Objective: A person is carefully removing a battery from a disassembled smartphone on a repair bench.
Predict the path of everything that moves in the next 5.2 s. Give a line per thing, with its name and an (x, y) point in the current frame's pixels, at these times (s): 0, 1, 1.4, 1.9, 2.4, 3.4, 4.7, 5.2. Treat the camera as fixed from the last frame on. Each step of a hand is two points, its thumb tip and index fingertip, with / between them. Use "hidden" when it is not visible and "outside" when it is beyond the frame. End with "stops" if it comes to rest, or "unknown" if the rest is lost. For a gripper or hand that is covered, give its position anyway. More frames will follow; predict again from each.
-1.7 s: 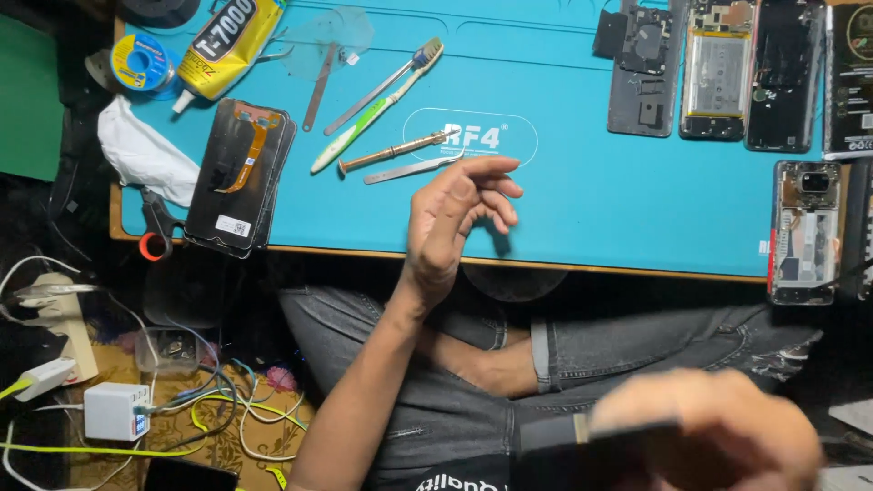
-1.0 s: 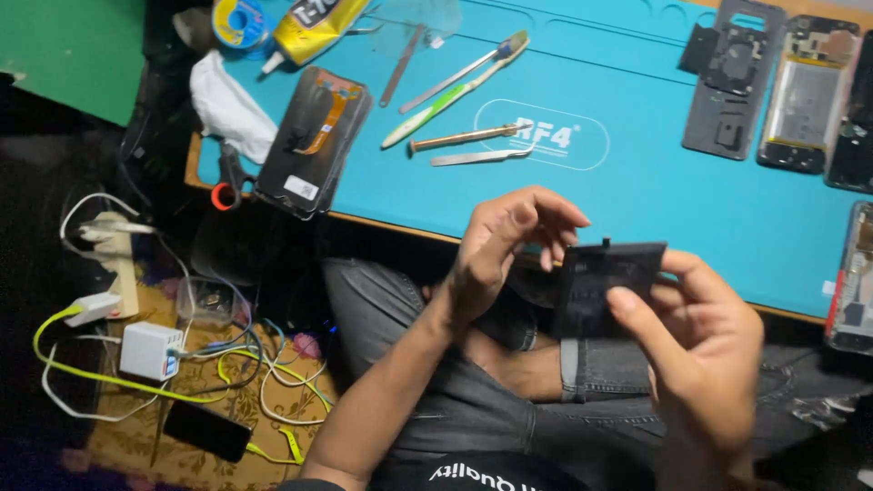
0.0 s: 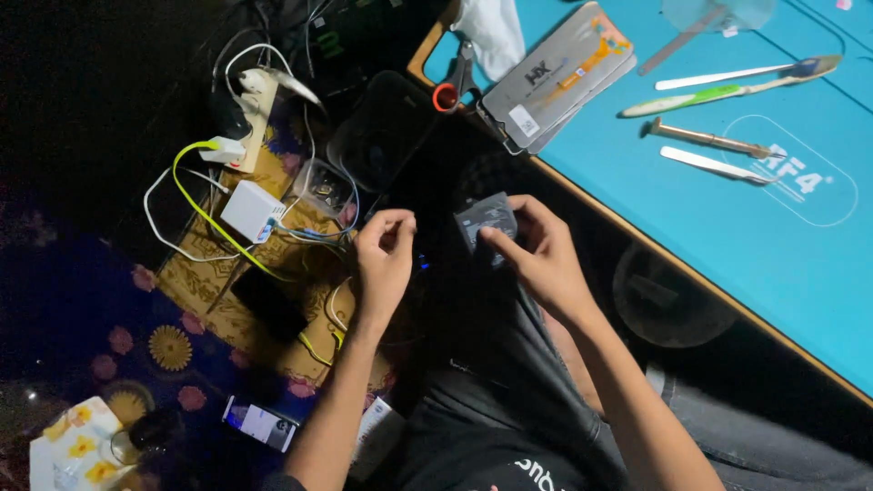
black phone battery: (487, 228) (428, 223) (427, 217) (414, 205) (339, 253) (322, 248) (322, 248) (391, 258)
white multi-port USB charger: (252, 211) (252, 211) (252, 211) (252, 211) (252, 211) (275, 203) (292, 212) (274, 205)
pale USB cable: (351, 205) (351, 205) (351, 205) (354, 197) (349, 189) (380, 183) (375, 165) (365, 183)
left hand: (409, 221)/(414, 219) (324, 231)/(323, 229) (299, 224)/(283, 224) (329, 219)/(313, 219) (317, 221)/(314, 224) (288, 231)/(257, 195) (326, 251)/(277, 206) (298, 234)/(256, 202)
right hand: (478, 233)/(487, 212) (462, 222)/(470, 193) (467, 214)/(471, 190) (470, 187)/(464, 187) (367, 237)/(354, 202) (365, 231)/(366, 227) (344, 214)/(341, 210) (410, 223)/(422, 249)

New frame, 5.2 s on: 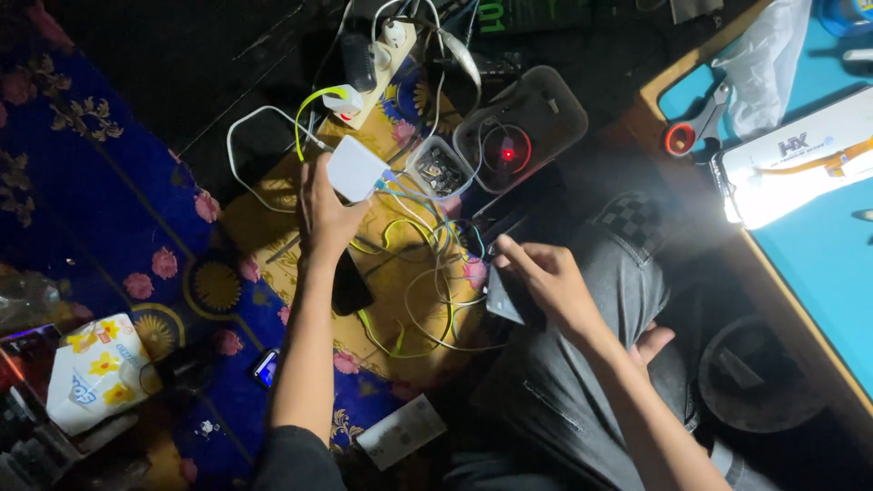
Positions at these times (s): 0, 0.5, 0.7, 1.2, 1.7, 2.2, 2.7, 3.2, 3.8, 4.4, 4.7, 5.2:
black phone battery: (510, 296) (600, 267) (613, 262) (756, 362) (718, 412) (621, 330) (608, 307) (629, 306) outside outside outside outside
small blue circuit board with red LED: (507, 155) (507, 155) (528, 146) (583, 164) (638, 271) (575, 258) (588, 263) (603, 258) (476, 150) (679, 296) stops
pale USB cable: (467, 184) (461, 167) (459, 160) (453, 142) (471, 166) (441, 230) (455, 231) (466, 221) hidden hidden hidden hidden
left hand: (364, 204)/(334, 156) (493, 170)/(489, 161) (494, 159)/(489, 152) (504, 171)/(507, 168) (503, 239)/(503, 238) (520, 248)/(513, 240) (535, 260)/(527, 260) (542, 254)/(548, 253) (452, 161)/(450, 125) outside outside outside
right hand: (501, 243)/(499, 271) (592, 241)/(584, 237) (592, 241)/(590, 233) (672, 305)/(610, 293) (637, 329)/(551, 350) (576, 285)/(562, 295) (553, 254)/(549, 251) (571, 256)/(565, 250) (724, 404)/(800, 374) outside outside outside

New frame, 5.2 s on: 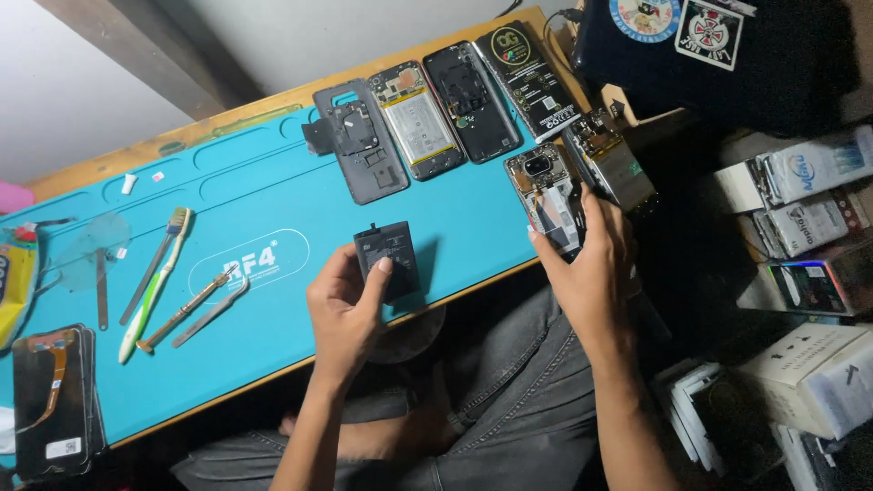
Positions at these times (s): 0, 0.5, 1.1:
black phone battery: (387, 262) (381, 262) (329, 249)
opened smartphone with empty battery bay: (548, 199) (552, 197) (407, 279)
left hand: (388, 261)/(387, 243) (382, 263)/(382, 245) (360, 269)/(325, 233)
right hand: (530, 239)/(579, 188) (532, 240)/(578, 178) (384, 326)/(412, 242)

